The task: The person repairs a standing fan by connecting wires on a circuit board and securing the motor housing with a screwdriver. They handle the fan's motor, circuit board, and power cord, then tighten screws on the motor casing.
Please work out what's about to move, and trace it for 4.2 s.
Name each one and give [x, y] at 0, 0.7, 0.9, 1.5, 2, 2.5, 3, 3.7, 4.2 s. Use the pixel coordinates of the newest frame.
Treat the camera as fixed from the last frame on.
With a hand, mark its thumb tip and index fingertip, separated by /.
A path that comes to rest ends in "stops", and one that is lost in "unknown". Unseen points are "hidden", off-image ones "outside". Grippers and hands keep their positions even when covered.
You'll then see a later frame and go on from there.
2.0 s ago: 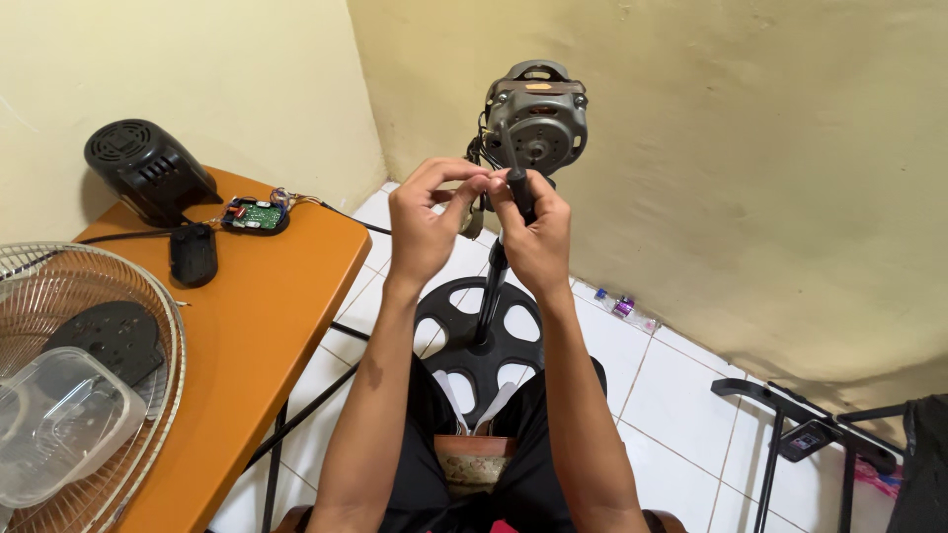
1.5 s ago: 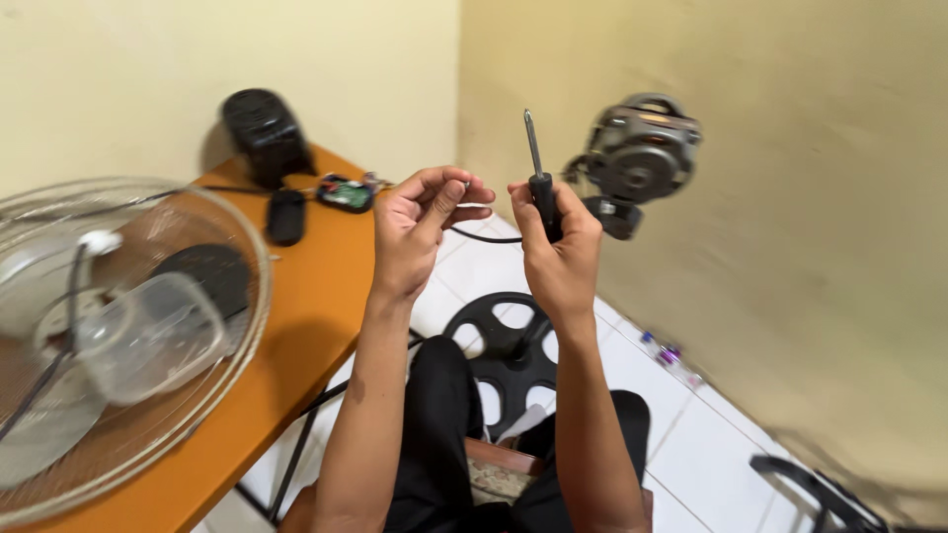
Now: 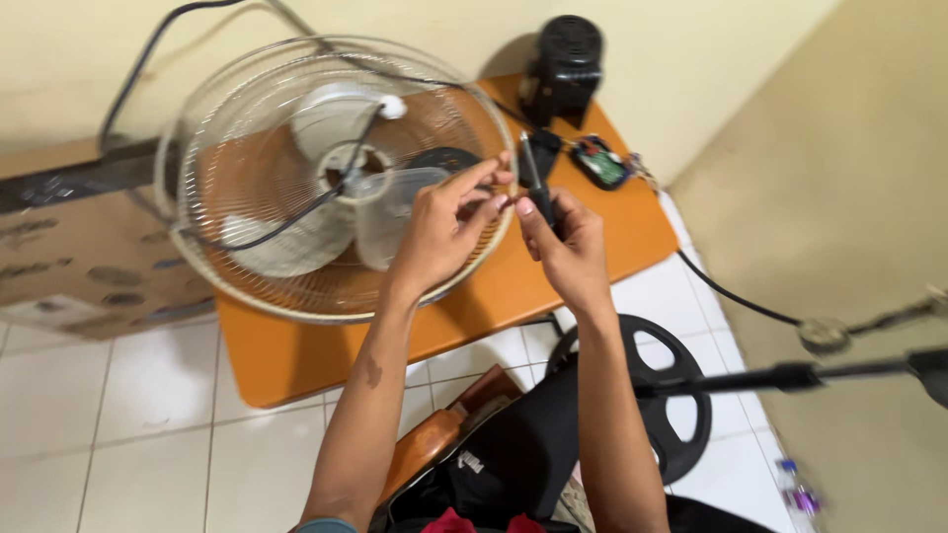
black-handled screwdriver: [539, 194] [818, 373] outside outside outside outside outside outside outside
small black wired capacitor: hidden hidden [944, 335] [868, 243] [884, 208] [877, 232] [865, 269] [883, 288] outside
left hand: [501, 190]/[506, 171] [836, 327]/[843, 306] [882, 374]/outside [881, 263]/[889, 267] [879, 216]/[907, 243] [862, 235]/[916, 246] [862, 283]/[873, 297] [896, 311]/[891, 306] [943, 398]/outside
right hand: [522, 204]/[521, 212] [800, 382]/[805, 366] [910, 414]/[915, 410] outside outside outside outside outside [931, 397]/outside

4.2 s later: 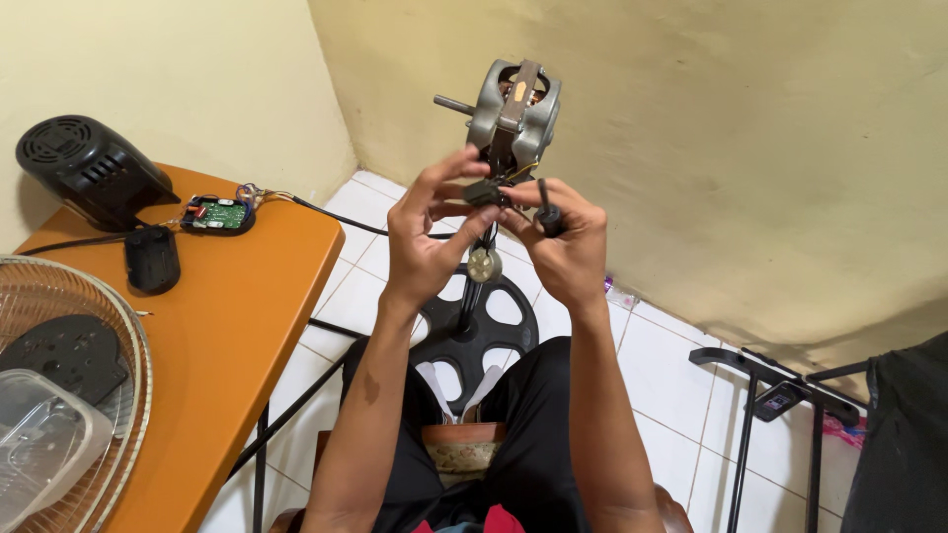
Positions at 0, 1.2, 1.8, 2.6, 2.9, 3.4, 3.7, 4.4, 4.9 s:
black-handled screwdriver: [548, 215] [524, 207] [517, 205] [543, 206] [548, 209] [545, 213] [559, 220] [586, 224] [566, 216]
small black wired capacitor: [481, 194] hidden [448, 200] [466, 217] [453, 207] [439, 200] [441, 213] [461, 208] [451, 212]
left hand: [489, 214]/[465, 159] [461, 222]/[478, 212] [476, 192]/[484, 193] [501, 225]/[502, 215] [489, 203]/[491, 196] [471, 182]/[473, 183] [475, 203]/[475, 203] [493, 196]/[499, 204] [490, 204]/[482, 215]
right hand: [499, 213]/[501, 191] [477, 198]/[499, 199] [501, 202]/[503, 202] [516, 196]/[513, 203] [516, 204]/[510, 205] [518, 208]/[519, 212] [523, 213]/[519, 208] [528, 212]/[534, 198] [531, 203]/[523, 212]

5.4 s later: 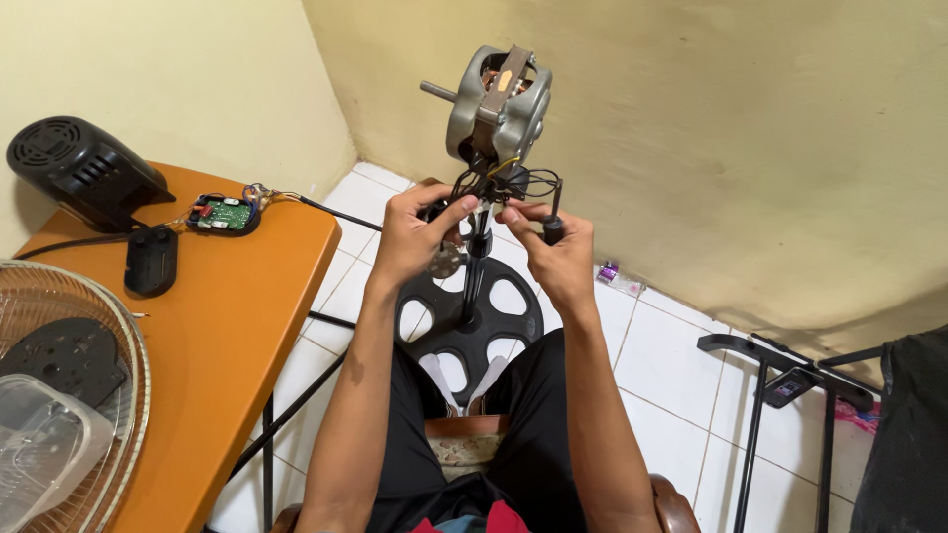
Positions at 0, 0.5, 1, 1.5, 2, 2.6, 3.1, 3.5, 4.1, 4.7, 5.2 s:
black-handled screwdriver: [554, 222] [582, 200] [525, 241] [521, 231] [529, 213] [549, 226] [568, 206] [568, 190] [573, 183] [574, 179] [560, 196]
small black wired capacitor: [436, 210] [425, 210] [437, 214] [448, 219] [440, 212] [440, 212] [415, 170] hidden hidden hidden [412, 164]
left hand: [471, 202]/[473, 201] [446, 202]/[428, 147] [488, 171]/[440, 82] [463, 174]/[436, 84] [458, 177]/[435, 88] [438, 159]/[429, 93] [438, 148]/[428, 104] [483, 140]/[453, 75] [479, 151]/[463, 49] [507, 171]/[434, 73] [462, 187]/[465, 162]
right hand: [510, 213]/[507, 207] [551, 189]/[544, 185] [467, 231]/[468, 222] [479, 230]/[472, 225] [500, 223]/[503, 211] [530, 233]/[527, 214] [538, 211]/[542, 194] [539, 195]/[546, 176] [531, 173]/[535, 157] [542, 170]/[545, 142] [521, 194]/[538, 170]

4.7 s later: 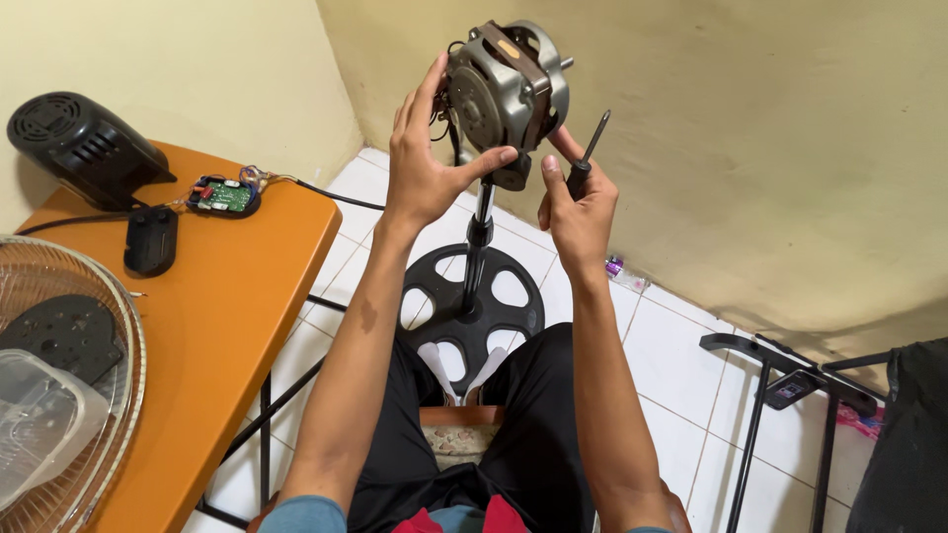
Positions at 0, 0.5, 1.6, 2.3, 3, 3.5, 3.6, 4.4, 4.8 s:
black-handled screwdriver: [581, 169] [565, 187] [538, 237] [521, 237] [519, 234] stops
left hand: [512, 159]/[439, 55] [466, 175]/[469, 149] [489, 182]/[489, 164] [488, 188]/[486, 159] [490, 187]/[485, 161] [479, 182]/[478, 159] [472, 186]/[471, 181] [493, 189]/[500, 196] [484, 185]/[500, 192]
right hand: [548, 159]/[552, 131] [525, 184]/[543, 160] [535, 234]/[524, 233] [523, 237]/[508, 238] [513, 238]/[521, 227] [509, 238]/[523, 222] [509, 241]/[524, 223] [513, 241]/[526, 213] [514, 236]/[524, 224]

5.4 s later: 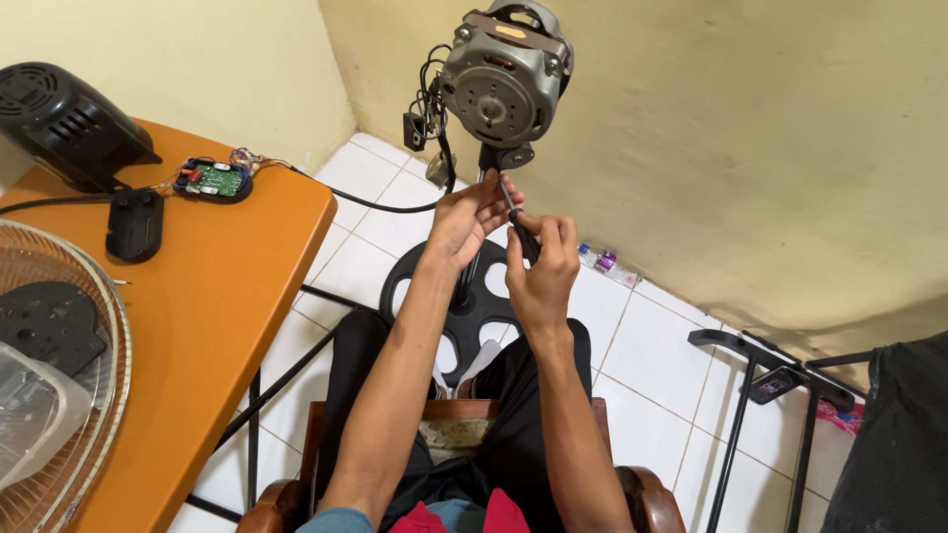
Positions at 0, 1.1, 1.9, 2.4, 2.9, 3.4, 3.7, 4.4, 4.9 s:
right hand: [512, 231]/[522, 219] [508, 224]/[520, 216] [509, 227]/[520, 208] [514, 219]/[534, 202] [514, 221]/[525, 204] [511, 222]/[526, 211] [516, 221]/[528, 211] stops

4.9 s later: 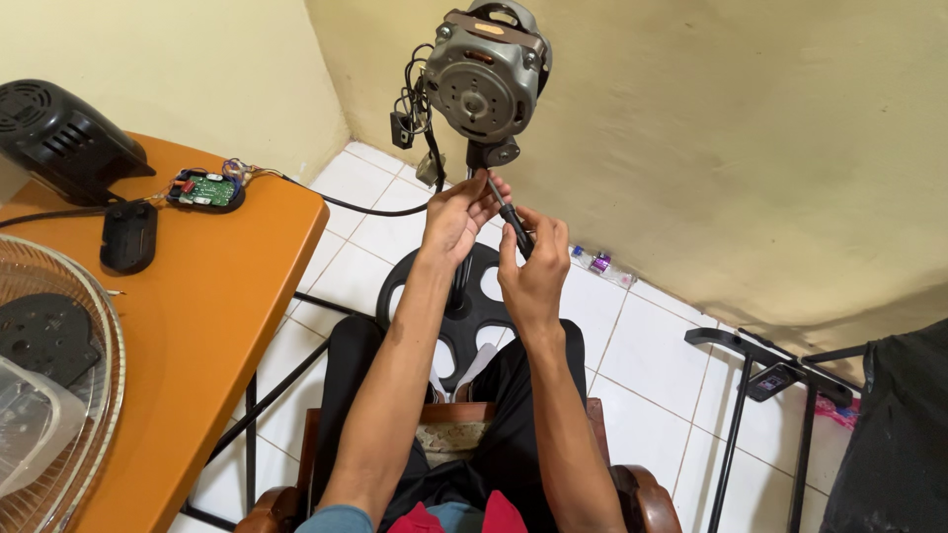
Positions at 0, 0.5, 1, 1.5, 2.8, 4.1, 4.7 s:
black-handled screwdriver: [510, 216] [504, 213] [506, 212] [507, 212] [355, 215] [120, 343] [167, 303]
left hand: [478, 173]/[492, 179] [477, 170]/[487, 181] [471, 172]/[482, 172] [479, 168]/[491, 178] [294, 242]/[288, 236] outside [32, 361]/[24, 345]
right hand: [507, 226]/[520, 209] [513, 224]/[514, 207] [508, 221]/[511, 206] [499, 228]/[514, 206] [318, 231]/[319, 211] [97, 360]/[106, 355] [148, 318]/[154, 312]

